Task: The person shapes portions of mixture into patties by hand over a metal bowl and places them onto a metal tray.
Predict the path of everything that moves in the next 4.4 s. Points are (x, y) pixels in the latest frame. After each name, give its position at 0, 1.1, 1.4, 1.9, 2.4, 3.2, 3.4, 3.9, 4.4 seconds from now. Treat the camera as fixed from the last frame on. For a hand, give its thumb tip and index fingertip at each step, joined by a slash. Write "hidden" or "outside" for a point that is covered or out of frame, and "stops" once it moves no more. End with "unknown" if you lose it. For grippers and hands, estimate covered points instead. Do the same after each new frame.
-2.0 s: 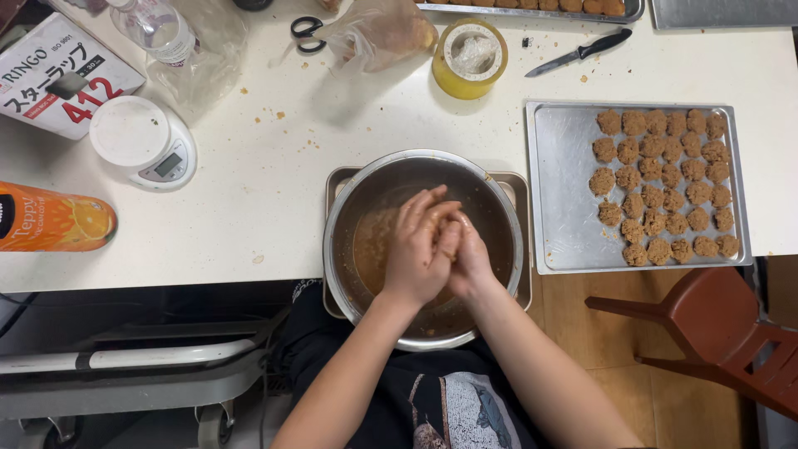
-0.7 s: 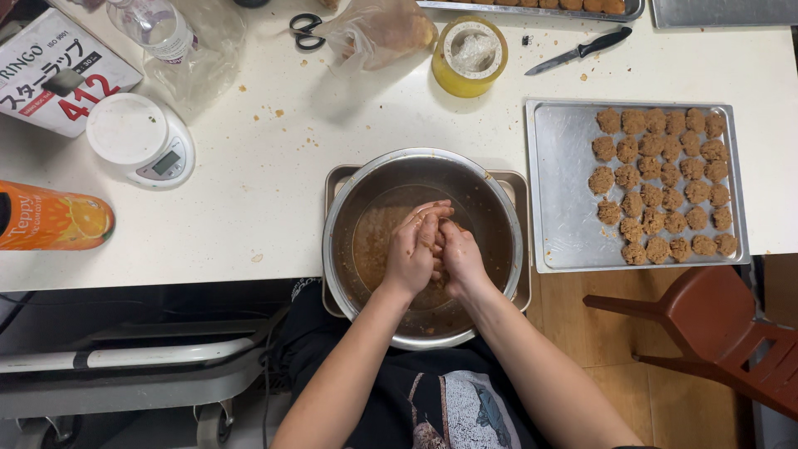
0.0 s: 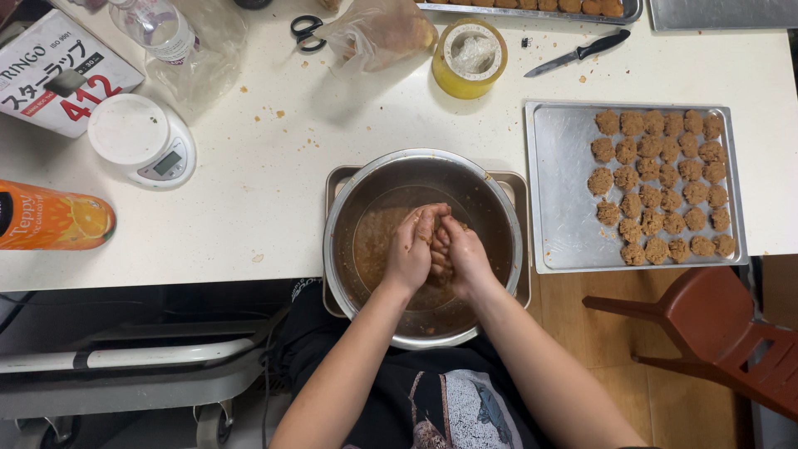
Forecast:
brown mixture patty: (439, 251) hidden hidden hidden hidden hidden hidden (454, 241) (417, 243)
left hand: (427, 210)/(444, 209) (418, 209)/(417, 238) (423, 212)/(423, 239) (426, 214)/(431, 240) (427, 215)/(425, 242) (440, 214)/(453, 215) (460, 234)/(473, 225) (417, 215)/(440, 215) (399, 203)/(420, 204)
right hand: (446, 212)/(449, 239) (457, 193)/(421, 201) (450, 191)/(413, 204) (443, 193)/(409, 211) (443, 193)/(408, 212) (473, 196)/(423, 210) (476, 199)/(437, 210) (467, 192)/(464, 230) (473, 267)/(427, 237)

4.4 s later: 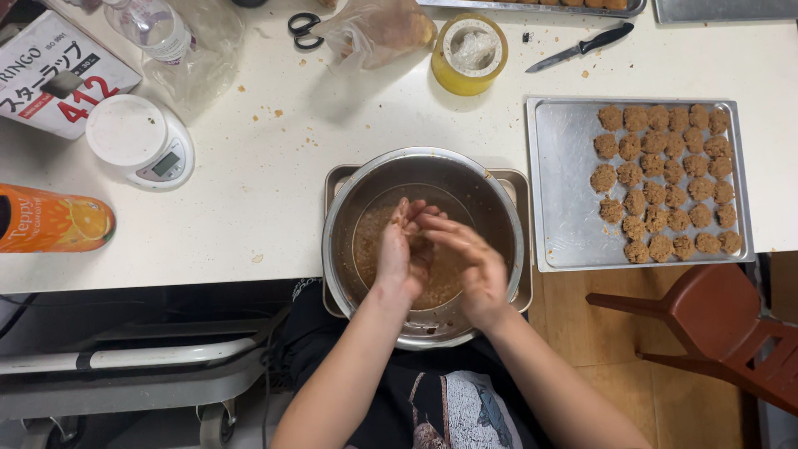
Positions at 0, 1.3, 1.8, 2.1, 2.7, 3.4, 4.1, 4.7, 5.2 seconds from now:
brown mixture patty: (418, 243) (374, 225) (407, 234) (423, 239) (420, 245) (448, 246) hidden hidden (457, 244)
left hand: (399, 202)/(421, 204) (342, 194)/(371, 203) (382, 205)/(411, 210) (408, 204)/(437, 212) (402, 202)/(412, 237) (436, 215)/(433, 197) (430, 205)/(447, 202) (440, 211)/(448, 204) (397, 197)/(421, 187)
right hand: (474, 268)/(428, 237) (374, 281)/(370, 281) (443, 204)/(426, 226) (425, 243)/(414, 233) (465, 213)/(444, 209) (457, 203)/(450, 225) (450, 208)/(453, 244) (444, 213)/(446, 243) (461, 219)/(442, 231)

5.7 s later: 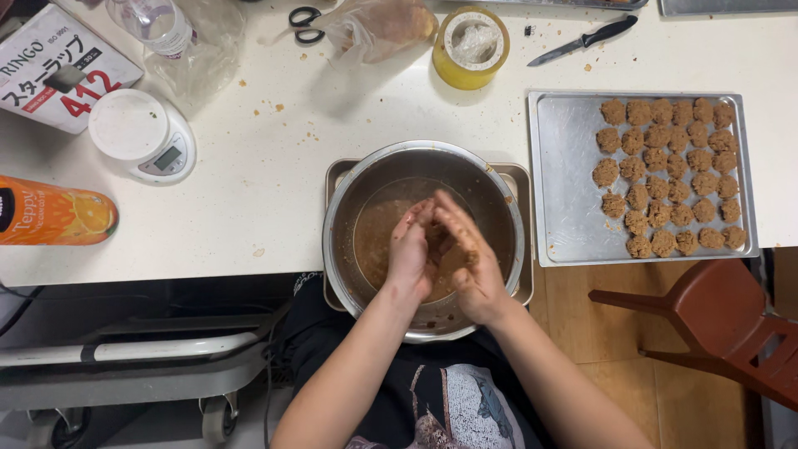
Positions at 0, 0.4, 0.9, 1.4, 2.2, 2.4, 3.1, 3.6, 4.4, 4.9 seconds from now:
brown mixture patty: (434, 243) (425, 246) (425, 245) (426, 243) (455, 244) (455, 245) hidden hidden hidden hidden
left hand: (426, 201)/(436, 201) (404, 203)/(417, 240) (421, 210)/(443, 216) (414, 209)/(432, 234) (415, 217)/(431, 202) (419, 218)/(435, 205) (474, 233)/(467, 201) (412, 202)/(437, 200) (428, 216)/(457, 202) (376, 207)/(434, 188)
right hand: (460, 272)/(439, 210) (453, 227)/(435, 192) (435, 227)/(408, 203) (472, 196)/(428, 195) (465, 195)/(457, 228) (476, 195)/(470, 238) (423, 254)/(415, 239) (443, 236)/(432, 229) (426, 278)/(404, 202) (395, 291)/(372, 208)

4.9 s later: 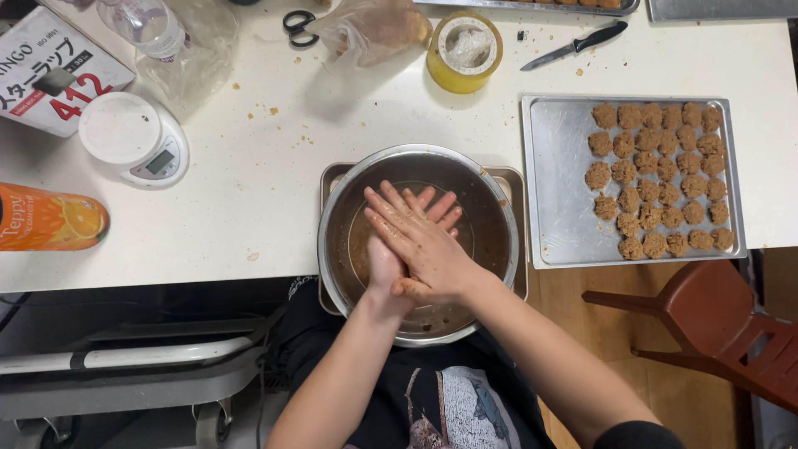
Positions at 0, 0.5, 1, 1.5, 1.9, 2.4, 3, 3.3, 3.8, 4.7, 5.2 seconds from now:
brown mixture patty: hidden hidden hidden hidden (392, 244) (406, 245) (422, 247) (431, 248) (438, 249) (411, 250) (398, 254)
left hand: (372, 207)/(430, 187) (367, 212)/(410, 203) (381, 217)/(413, 207) (384, 213)/(417, 204) (374, 204)/(411, 201) (385, 206)/(401, 238) (450, 232)/(446, 245) (453, 242)/(452, 230) (440, 239)/(444, 233) (389, 210)/(424, 208) (369, 212)/(388, 241)
right hand: (391, 290)/(368, 207) (423, 217)/(424, 243) (436, 194)/(433, 238) (430, 197)/(435, 235) (390, 279)/(393, 221) (439, 239)/(437, 185) (467, 213)/(411, 211) (450, 211)/(427, 216) (473, 212)/(432, 232) (397, 257)/(398, 240) (413, 250)/(417, 219)

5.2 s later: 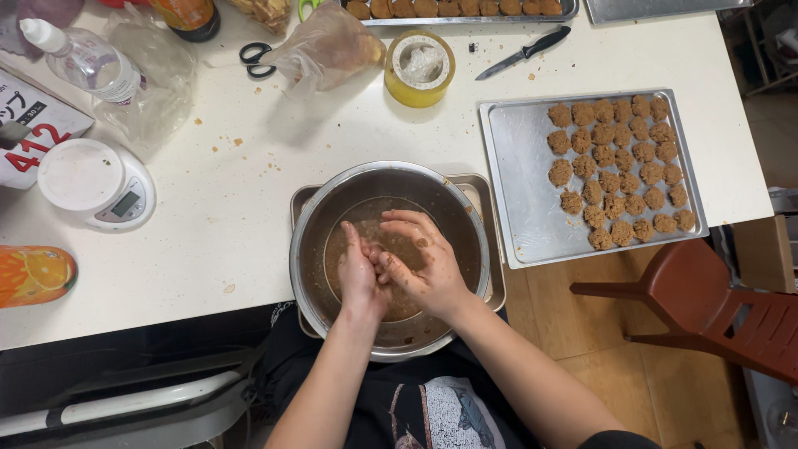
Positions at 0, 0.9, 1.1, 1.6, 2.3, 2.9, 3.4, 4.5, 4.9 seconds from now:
brown mixture patty: (374, 264) (390, 236) (389, 234) hidden hidden hidden (363, 252) (567, 209) (581, 222)
left hand: (341, 227)/(363, 253) (354, 225)/(389, 205) (343, 226)/(375, 206) (362, 224)/(395, 203) (336, 226)/(379, 195) (349, 220)/(392, 181) (336, 207)/(378, 178) (346, 223)/(385, 202) (351, 222)/(382, 206)
right hand: (384, 259)/(384, 229) (378, 232)/(373, 211) (388, 233)/(379, 206) (366, 280)/(341, 220) (366, 298)/(353, 210) (385, 294)/(375, 204) (422, 250)/(413, 227) (609, 210)/(580, 212) (606, 222)/(582, 217)

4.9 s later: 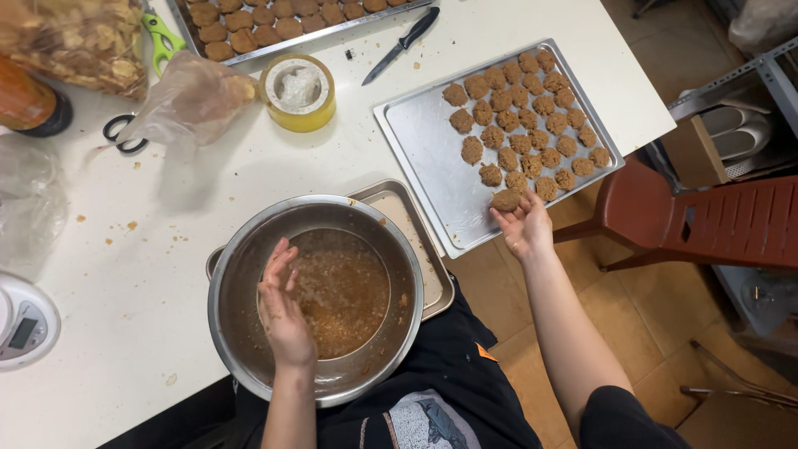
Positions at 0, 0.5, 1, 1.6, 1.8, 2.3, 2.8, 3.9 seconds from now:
brown mixture patty: (506, 200) (507, 199) (505, 192) (500, 193) (500, 193) (501, 194) (501, 194) (514, 244)
left hand: (258, 282)/(293, 252) (274, 275)/(300, 250) (278, 275)/(305, 248) (281, 276)/(306, 250) (279, 275)/(304, 249) (281, 276)/(308, 250) (284, 277)/(311, 253) (281, 277)/(286, 252)
right hand: (531, 192)/(510, 191) (527, 192)/(516, 190) (533, 192)/(526, 194) (485, 182)/(511, 168) (472, 199)/(503, 174) (470, 192)/(499, 171) (480, 211)/(507, 198) (305, 318)/(311, 312)

